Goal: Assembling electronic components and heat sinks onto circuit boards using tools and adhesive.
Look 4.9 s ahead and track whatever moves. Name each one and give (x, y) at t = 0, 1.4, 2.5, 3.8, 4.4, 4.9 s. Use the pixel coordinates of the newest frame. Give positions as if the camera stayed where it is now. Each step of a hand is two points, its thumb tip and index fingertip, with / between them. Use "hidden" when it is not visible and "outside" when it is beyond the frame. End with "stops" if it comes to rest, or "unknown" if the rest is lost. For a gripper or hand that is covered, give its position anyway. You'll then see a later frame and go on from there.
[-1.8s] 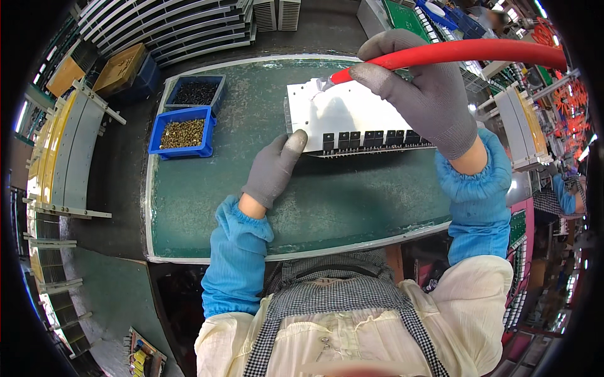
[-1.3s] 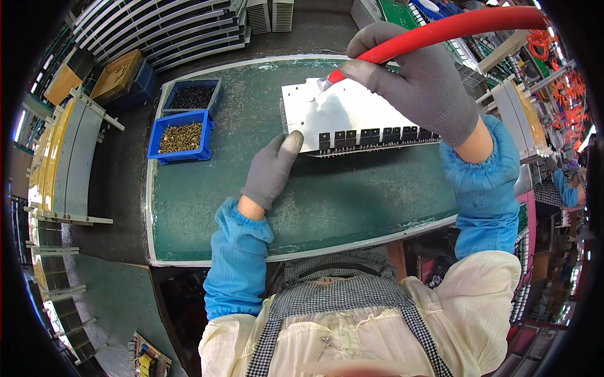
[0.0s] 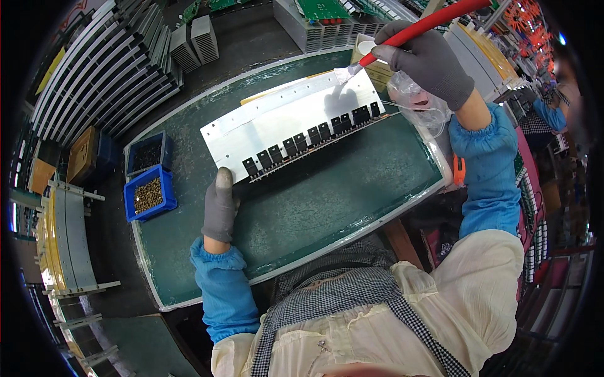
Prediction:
red-handled brush: (408, 34) (293, 33) (334, 36) (345, 47) (382, 41) (431, 44)
left hand: (219, 166)/(240, 179) (236, 168)/(241, 170) (233, 170)/(241, 170) (231, 170)/(242, 176) (227, 171)/(241, 173) (220, 170)/(241, 177)
right hand: (376, 50)/(380, 44) (238, 89)/(247, 75) (278, 80)/(285, 70) (272, 89)/(280, 77) (325, 73)/(329, 61) (391, 53)/(388, 49)

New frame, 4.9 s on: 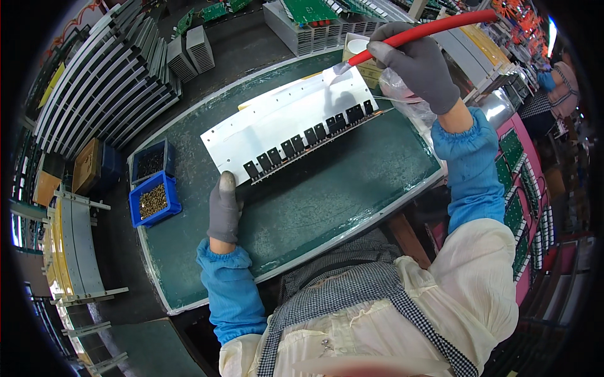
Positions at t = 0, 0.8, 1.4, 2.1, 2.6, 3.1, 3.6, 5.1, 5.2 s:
red-handled brush: (412, 34) (418, 46) (438, 49) (467, 59) (393, 46) (393, 73) (395, 39) (302, 102) (293, 104)
circuit board with aluminium heat sinks: (291, 126) (290, 129) (292, 130) (299, 141) (320, 166) (321, 166) (339, 175) (344, 184) (344, 185)
left hand: (220, 171)/(242, 178) (221, 175)/(239, 182) (222, 181)/(238, 187) (239, 203)/(241, 184) (279, 239)/(253, 188) (280, 239)/(263, 188) (269, 206)/(245, 165) (270, 213)/(251, 188) (269, 213)/(250, 187)
right hand: (373, 47)/(372, 44) (380, 55)/(372, 52) (408, 52)/(404, 47) (447, 54)/(439, 47) (378, 51)/(375, 45) (384, 67)/(378, 57) (411, 37)/(395, 20) (290, 92)/(291, 96) (272, 109)/(280, 106)

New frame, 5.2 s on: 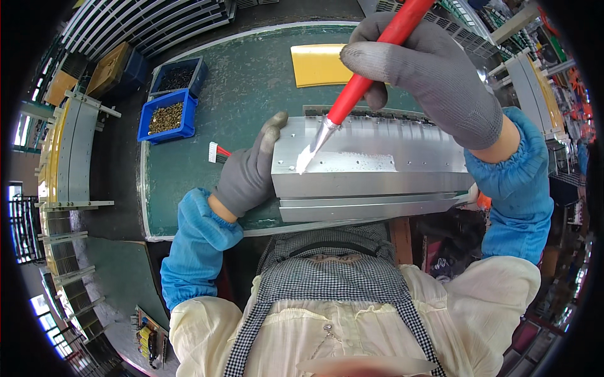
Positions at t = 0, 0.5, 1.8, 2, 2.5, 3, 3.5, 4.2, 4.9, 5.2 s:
red-handled brush: (376, 62) (445, 81) (481, 77) (537, 62) (459, 58) (530, 72) (398, 68) (476, 99) (480, 106) (455, 99)
circuit board with aluminium heat sinks: (374, 168) (373, 171) (368, 170) (367, 170) (366, 164) (372, 166) (374, 168) (368, 171) (361, 172) (361, 169)
left hand: (286, 166)/(277, 133) (284, 168)/(274, 135) (289, 176)/(294, 147) (287, 178)/(292, 147) (286, 163)/(284, 133) (290, 163)/(281, 119) (288, 161)/(281, 127) (289, 171)/(280, 127) (282, 173)/(273, 133) (283, 165)/(272, 128)
right hand: (353, 56)/(356, 58) (429, 74)/(428, 79) (465, 84)/(451, 83) (510, 49)/(505, 41) (451, 54)/(452, 50) (507, 56)/(500, 43) (388, 47)/(381, 59) (472, 86)/(461, 89) (476, 86)/(467, 85) (447, 78)/(441, 87)

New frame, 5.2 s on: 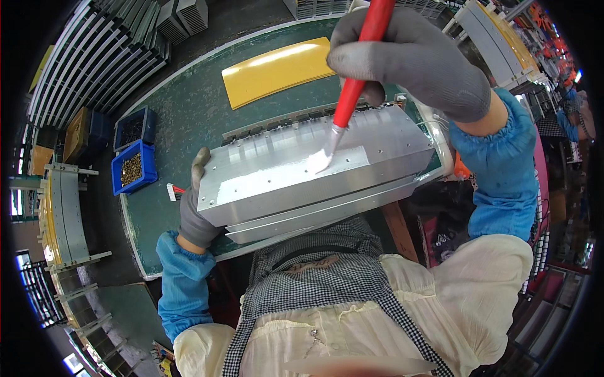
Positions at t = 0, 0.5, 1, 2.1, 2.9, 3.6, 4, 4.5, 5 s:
red-handled brush: (357, 77) (396, 65) (428, 66) (428, 66) (417, 15) (412, 28) (419, 52) (449, 58) (430, 69)
left hand: (236, 187)/(222, 154) (233, 190)/(220, 156) (234, 184)/(228, 154) (241, 188)/(219, 148) (228, 177)/(217, 153) (227, 180)/(210, 156) (237, 180)/(209, 144) (239, 179)/(206, 148) (239, 187)/(203, 150)
right hand: (333, 58)/(340, 69) (393, 40)/(384, 47) (433, 39)/(418, 48) (417, 64)/(407, 68) (398, 17)/(394, 8) (394, 22)/(393, 16) (406, 38)/(403, 26) (456, 36)/(438, 34) (421, 54)/(411, 52)

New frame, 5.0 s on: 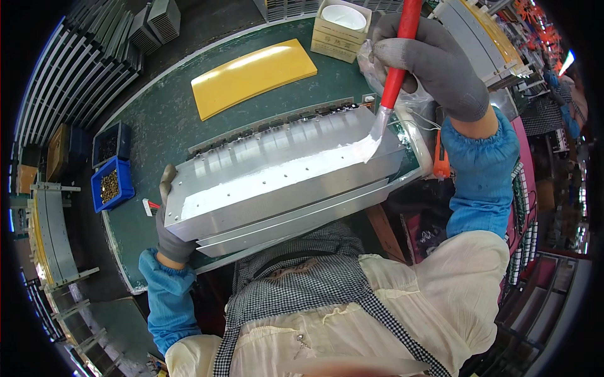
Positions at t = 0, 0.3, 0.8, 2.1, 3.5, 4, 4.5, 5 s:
red-handled brush: (398, 68) (421, 70) (369, 69) outside outside stops
circuit board with aluminium heat sinks: (285, 179) (285, 179) (284, 180) (266, 149) (260, 147) (256, 148) stops
pink insulating strip: hidden hidden hidden hidden hidden hidden (434, 77) (316, 285)
left hand: (210, 201)/(173, 167) (210, 200)/(173, 166) (207, 199)/(172, 167) (216, 218)/(199, 175) (206, 220)/(179, 171) (184, 233)/(148, 185) (166, 255)/(119, 208) (283, 286)/(296, 212)
right hand: (383, 54)/(374, 51) (411, 50)/(401, 44) (344, 55)/(341, 50) outside (408, 72)/(402, 68) (404, 72)/(396, 62) (463, 53)/(442, 20) (314, 281)/(233, 239)

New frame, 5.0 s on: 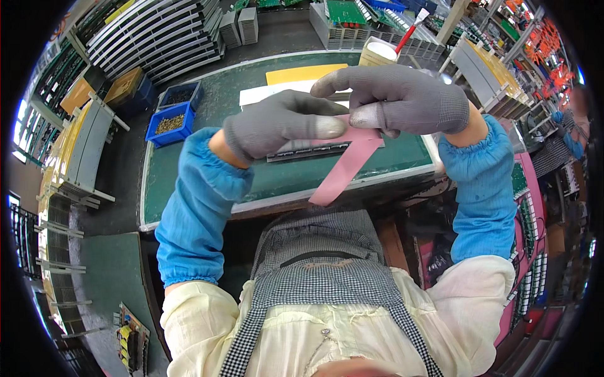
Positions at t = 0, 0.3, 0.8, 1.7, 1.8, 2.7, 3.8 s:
pink insulating strip: (357, 153) (305, 137) (300, 143) (320, 126) stops
left hand: (339, 126)/(346, 117) (246, 138)/(258, 134) (247, 158)/(241, 155) (269, 138)/(251, 145) (267, 138)/(245, 143) (261, 136)/(225, 128) (270, 136)/(230, 118)
right hand: (360, 118)/(320, 87) (365, 138)/(337, 107) (362, 141)/(355, 113) (369, 124)/(393, 108) (369, 123)/(398, 108) (374, 121)/(390, 107) (381, 119)/(400, 105)

